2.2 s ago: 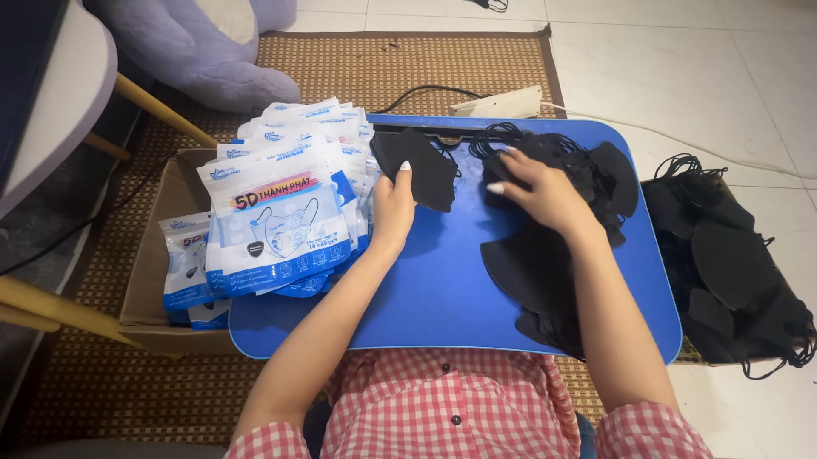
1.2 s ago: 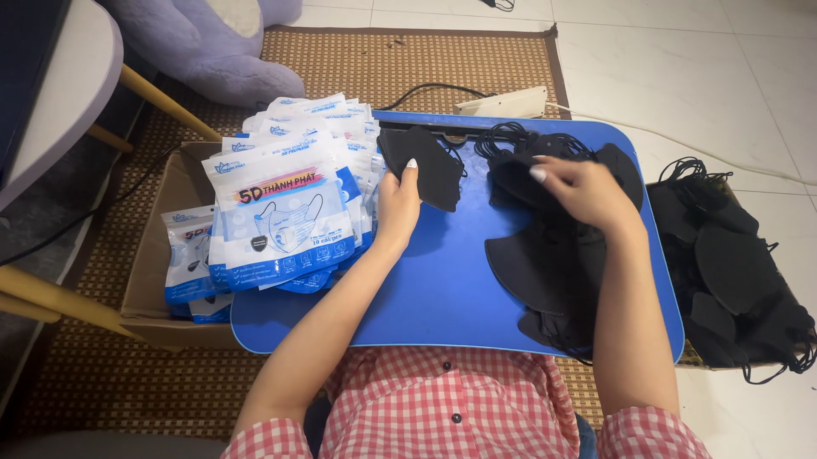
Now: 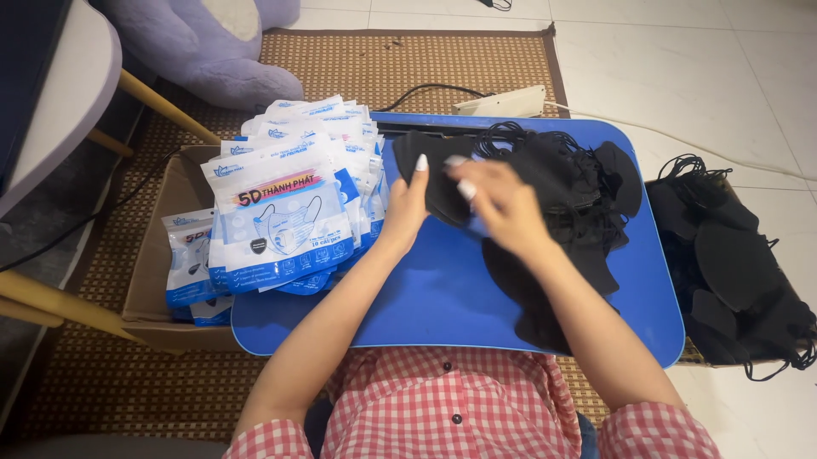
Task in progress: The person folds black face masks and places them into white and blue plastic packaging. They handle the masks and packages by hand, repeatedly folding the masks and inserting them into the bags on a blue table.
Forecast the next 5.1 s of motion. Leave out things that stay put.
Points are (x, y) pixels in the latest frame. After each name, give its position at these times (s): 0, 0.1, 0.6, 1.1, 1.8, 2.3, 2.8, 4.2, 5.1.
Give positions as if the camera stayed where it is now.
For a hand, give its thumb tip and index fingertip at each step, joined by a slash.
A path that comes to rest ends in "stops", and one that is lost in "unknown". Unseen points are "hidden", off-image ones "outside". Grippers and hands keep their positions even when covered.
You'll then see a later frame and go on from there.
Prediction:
black face mask: (543, 168) (543, 168) (543, 168) (521, 171) (527, 163) (528, 171) (452, 165) (436, 166) hidden
black face mask: hidden hidden hidden hidden hidden hidden (554, 165) (554, 113) (427, 160)
left hand: (428, 158)/(429, 172) (413, 160)/(414, 172) (411, 161)/(411, 168) (409, 164)/(412, 170) (409, 162)/(411, 171) (412, 162)/(416, 169) (422, 155)/(431, 166) (414, 158)/(411, 161) (420, 153)/(416, 154)
right hand: (463, 187)/(453, 173) (485, 175)/(486, 146) (510, 193)/(524, 159) (518, 204)/(527, 161) (528, 178)/(530, 158) (555, 182)/(542, 162) (489, 190)/(475, 158) (564, 134)/(577, 126) (482, 183)/(476, 156)

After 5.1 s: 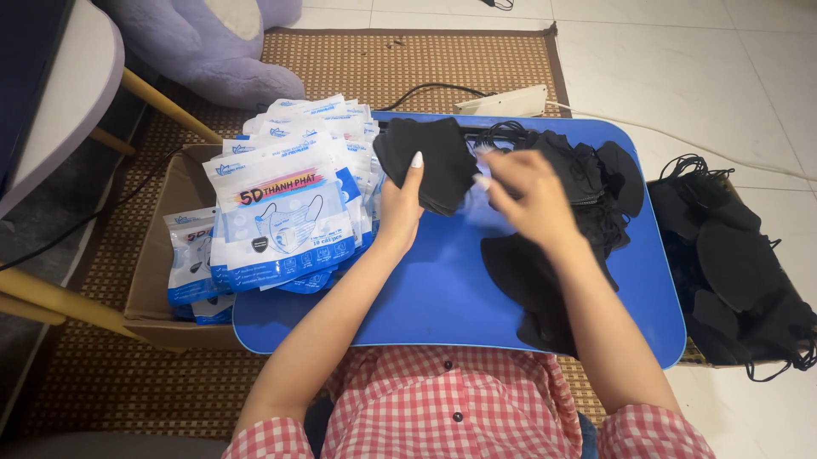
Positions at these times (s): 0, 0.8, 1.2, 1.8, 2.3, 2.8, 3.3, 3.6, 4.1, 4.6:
stack of black face masks: (430, 163) (427, 163) (440, 169) (444, 172) (441, 170) (452, 177) (458, 160) (467, 183) (466, 184) (454, 160)
black face mask: (564, 170) (555, 147) (543, 144) (452, 171) (444, 170) hidden hidden hidden hidden hidden
black face mask: hidden hidden hidden (556, 170) (539, 164) (468, 170) hidden hidden hidden hidden
left hand: (423, 152)/(419, 153) (417, 153)/(414, 155) (433, 160)/(431, 166) (449, 166)/(442, 167) (434, 165)/(430, 168) (443, 167)/(437, 173) (454, 177)/(449, 145) (481, 217)/(465, 158) (468, 201)/(470, 168) (450, 173)/(441, 155)
right hand: (485, 183)/(479, 156) (578, 138)/(577, 123) (579, 139)/(571, 130) (467, 195)/(457, 172) (530, 180)/(544, 161) (500, 170)/(494, 139) (461, 194)/(494, 129) (437, 225)/(474, 153) (447, 218)/(467, 150) (460, 195)/(467, 185)

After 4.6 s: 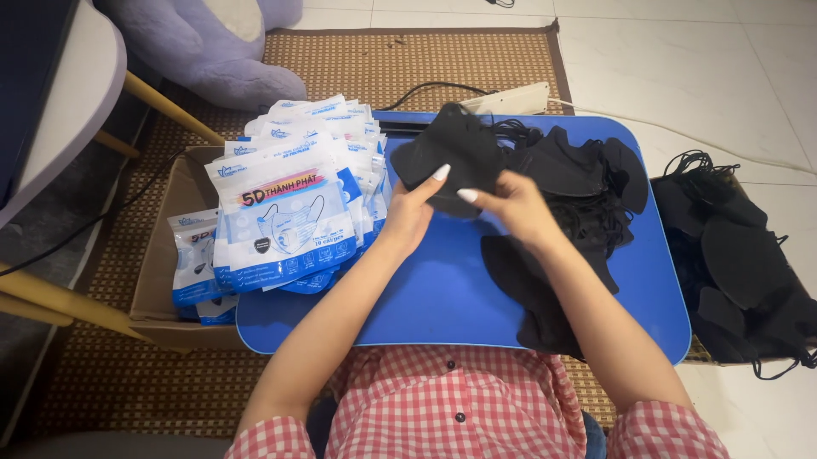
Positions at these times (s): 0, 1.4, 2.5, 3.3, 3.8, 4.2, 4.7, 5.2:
stack of black face masks: (453, 159) (463, 175) (468, 174) (470, 157) (442, 155) (447, 161) (454, 154) (457, 156)
left hand: (449, 172)/(440, 154) (432, 197)/(437, 173) (450, 191)/(446, 166) (449, 164)/(456, 158) (436, 165)/(426, 153) (437, 156)/(447, 153) (458, 174)/(464, 151) (458, 173)/(461, 151)
right hand: (459, 194)/(466, 184) (481, 198)/(488, 172) (483, 193)/(483, 179) (485, 162)/(484, 156) (537, 147)/(539, 134) (445, 207)/(454, 150) (455, 197)/(468, 140) (460, 195)/(468, 141)

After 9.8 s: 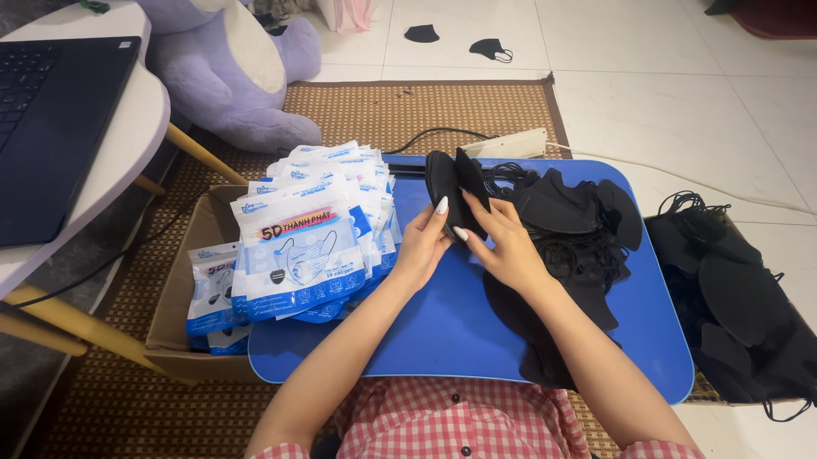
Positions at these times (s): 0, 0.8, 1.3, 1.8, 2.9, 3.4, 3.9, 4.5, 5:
right hand: (464, 231)/(463, 194) (466, 227)/(471, 184) (467, 231)/(475, 184) (490, 221)/(489, 170) (487, 223)/(476, 188) (470, 226)/(465, 192) (467, 232)/(474, 189) (474, 225)/(471, 190) (463, 234)/(471, 188)

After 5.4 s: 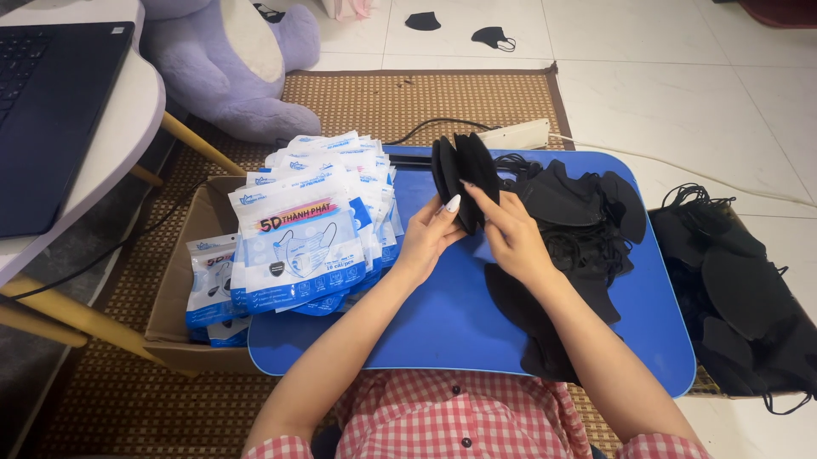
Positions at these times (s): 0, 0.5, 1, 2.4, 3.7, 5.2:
stack of black face masks: (465, 179) (463, 179) (464, 180) (452, 193) (458, 209) (452, 202)
left hand: (459, 201)/(456, 182) (462, 202)/(457, 181) (445, 193)/(461, 187) (435, 184)/(453, 179) (466, 222)/(462, 189) (457, 206)/(453, 192)
right hand: (491, 217)/(471, 187) (468, 224)/(470, 183) (490, 220)/(473, 190) (452, 245)/(447, 195) (477, 214)/(476, 178) (471, 220)/(474, 185)

